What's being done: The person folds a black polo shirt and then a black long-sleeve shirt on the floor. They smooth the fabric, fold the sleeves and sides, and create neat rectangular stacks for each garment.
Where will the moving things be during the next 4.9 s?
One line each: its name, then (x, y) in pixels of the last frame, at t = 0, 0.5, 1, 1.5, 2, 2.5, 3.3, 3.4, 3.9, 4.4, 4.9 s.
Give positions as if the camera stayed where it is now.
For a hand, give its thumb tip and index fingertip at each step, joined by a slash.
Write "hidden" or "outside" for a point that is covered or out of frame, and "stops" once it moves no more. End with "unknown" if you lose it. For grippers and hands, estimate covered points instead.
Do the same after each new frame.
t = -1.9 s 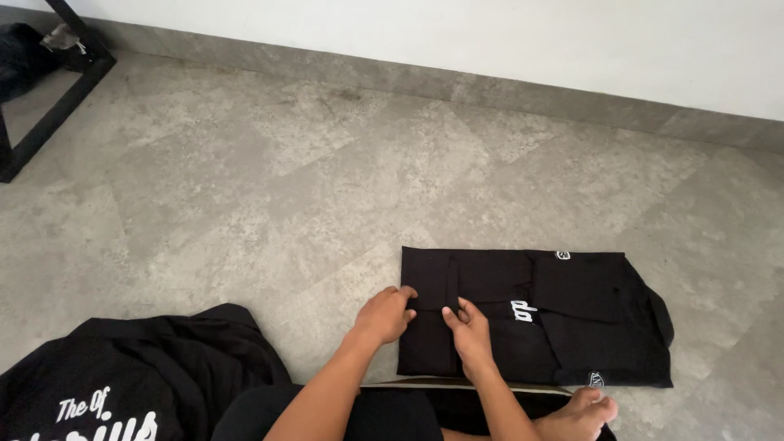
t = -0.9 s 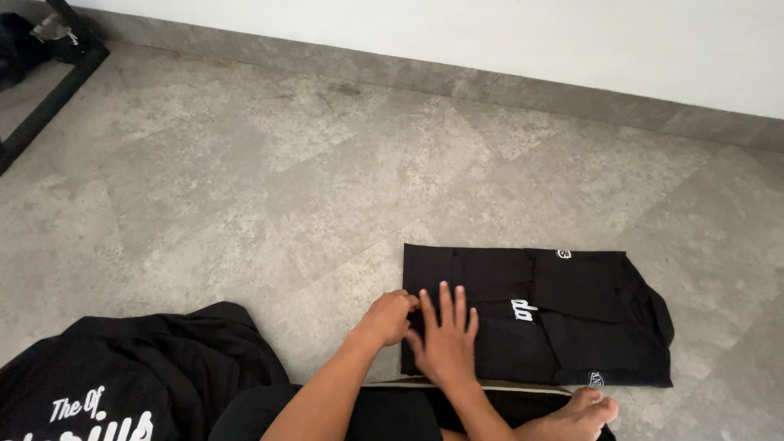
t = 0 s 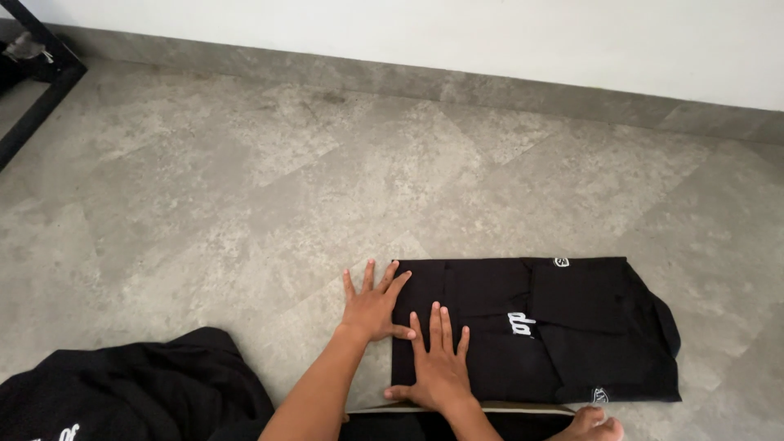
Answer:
black collared button shirt with white patches: (533, 331) (533, 331) (530, 331) (530, 331) (530, 331) (523, 332) (514, 335) (517, 336) (523, 328) (474, 328) (484, 328)
left hand: (415, 335)/(407, 272) (408, 312)/(389, 289) (396, 318)/(393, 313) (404, 319)/(397, 314) (407, 322)/(399, 317) (400, 317)/(391, 322) (434, 301)/(430, 311) (445, 312)/(448, 307) (422, 314)/(413, 302) (382, 311)/(389, 302) (403, 315)/(400, 300)
right hand: (383, 394)/(414, 314) (420, 350)/(419, 324) (451, 339)/(458, 324) (445, 327)/(456, 322) (456, 324)/(461, 324) (422, 342)/(427, 326) (444, 326)/(439, 309) (452, 321)/(462, 303) (516, 319)/(528, 307) (462, 324)/(468, 316) (526, 327)/(536, 322)

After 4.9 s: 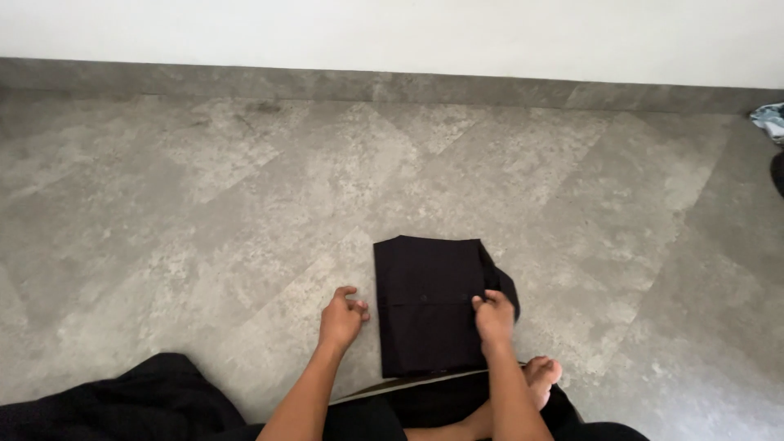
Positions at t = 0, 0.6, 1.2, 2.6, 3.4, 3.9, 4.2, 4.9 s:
black collared button shirt with white patches: (439, 306) (403, 302) (405, 307) (403, 305) (403, 305) (403, 305) (403, 305) (395, 305)
left hand: (360, 305)/(356, 292) (346, 299)/(322, 286) (352, 287)/(349, 291) (369, 292)/(365, 264) (375, 277)/(363, 254) (415, 348)/(421, 312) (402, 347)/(400, 304) (420, 372)/(424, 316)
right hand: (475, 298)/(483, 293) (449, 296)/(456, 286) (458, 290)/(453, 291) (344, 384)/(369, 308) (346, 390)/(373, 305) (433, 324)/(428, 321) (444, 352)/(453, 332) (442, 346)/(451, 348)

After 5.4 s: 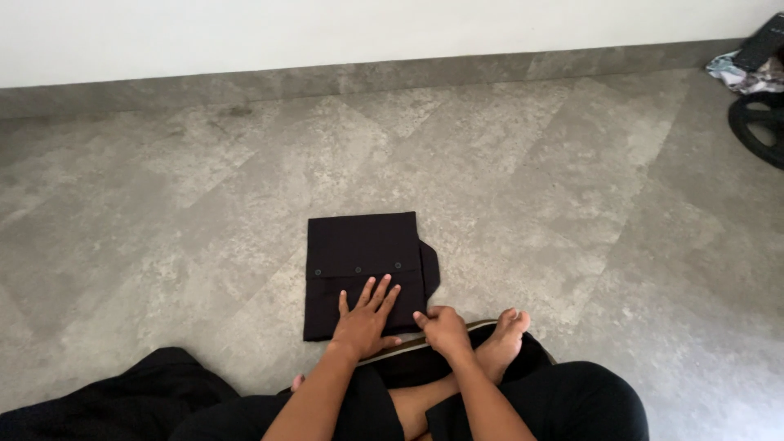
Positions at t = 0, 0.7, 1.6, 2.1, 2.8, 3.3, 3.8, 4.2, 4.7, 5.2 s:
black collared button shirt with white patches: (365, 274) (364, 274) (360, 293) (354, 312) (380, 293) (394, 287) stops
left hand: (399, 343)/(398, 288) (389, 318)/(405, 288) (334, 296)/(335, 291) (339, 325)/(330, 330) (344, 290)/(350, 279) (335, 281)/(325, 281) (340, 259)/(330, 260) (337, 250)/(340, 251) (338, 244)/(346, 246) (344, 246)/(342, 250)
right hand: (418, 314)/(426, 319) (408, 308)/(416, 307) (427, 298)/(434, 272) (398, 314)/(393, 290) (417, 267)/(417, 271) (445, 271)/(456, 265) (447, 254)/(454, 253) (452, 247)/(449, 247) (442, 235)/(438, 240) (445, 239)/(443, 242)

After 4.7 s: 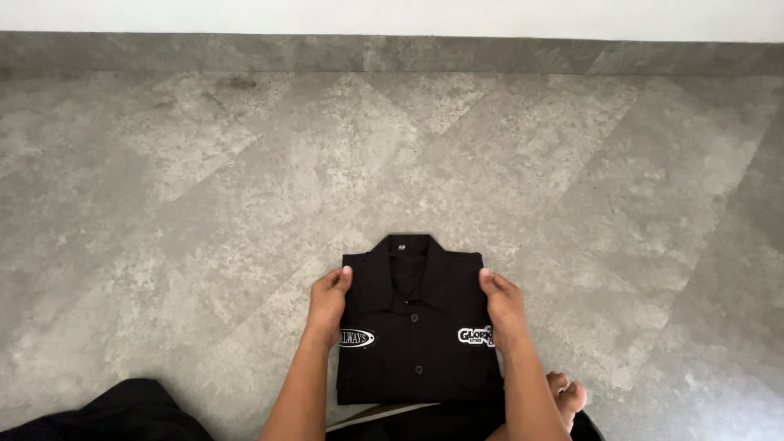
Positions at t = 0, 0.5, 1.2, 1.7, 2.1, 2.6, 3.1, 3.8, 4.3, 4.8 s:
left hand: (350, 268)/(359, 269) (357, 269)/(353, 270) (351, 280)/(341, 272) (358, 331)/(340, 323) (353, 331)/(342, 322) (410, 335)/(374, 287) (404, 298)/(369, 262) (424, 367)/(388, 309) (426, 366)/(400, 313) (361, 325)/(343, 314)
right hand: (477, 267)/(471, 271) (480, 272)/(476, 274) (489, 282)/(490, 277) (473, 324)/(487, 318) (478, 323)/(486, 317) (430, 329)/(460, 294) (423, 327)/(461, 290) (446, 328)/(454, 294) (456, 287)/(473, 262) (483, 315)/(491, 303)

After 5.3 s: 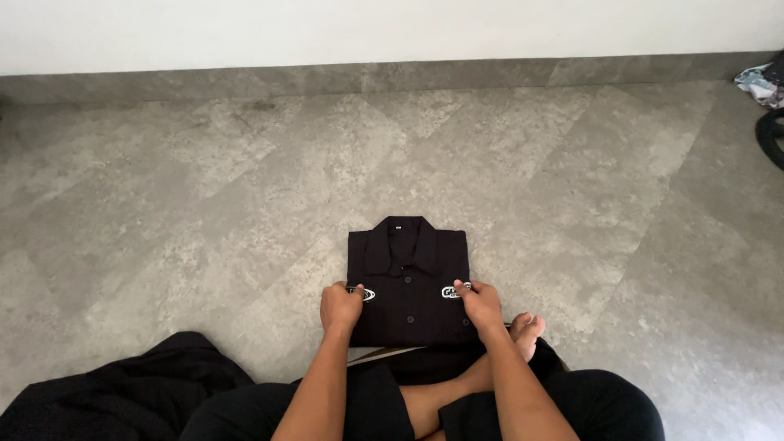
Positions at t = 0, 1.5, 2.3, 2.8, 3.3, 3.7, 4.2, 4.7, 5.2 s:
black collared button shirt with white patches: (409, 284) (410, 296) (466, 285) outside outside outside outside outside outside
left hand: (361, 288)/(353, 290) (379, 305)/(367, 270) (419, 297)/(421, 269) outside/(770, 397) outside outside outside outside outside
right hand: (456, 285)/(459, 287) (451, 297)/(453, 281) (518, 286)/(513, 271) outside outside outside outside outside outside

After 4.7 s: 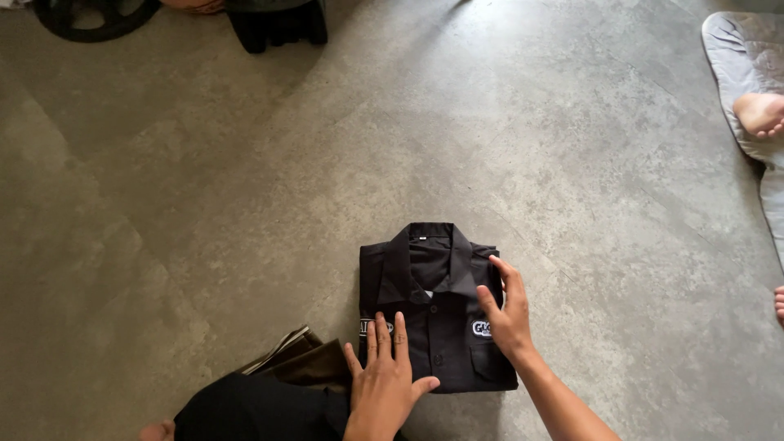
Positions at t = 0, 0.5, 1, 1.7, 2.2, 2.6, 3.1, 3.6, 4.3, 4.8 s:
black collared button shirt with white patches: (434, 312) (435, 303) (430, 307) (405, 322) (405, 322) (405, 322) hidden hidden hidden hidden
left hand: (440, 381)/(397, 315) (484, 345)/(459, 287) (477, 348)/(453, 289) (439, 352)/(433, 319) outside outside outside outside outside outside
right hand: (481, 286)/(491, 258) (465, 276)/(469, 278) (469, 279)/(473, 277) (430, 294)/(444, 254) (337, 325)/(338, 305) outside outside outside outside outside

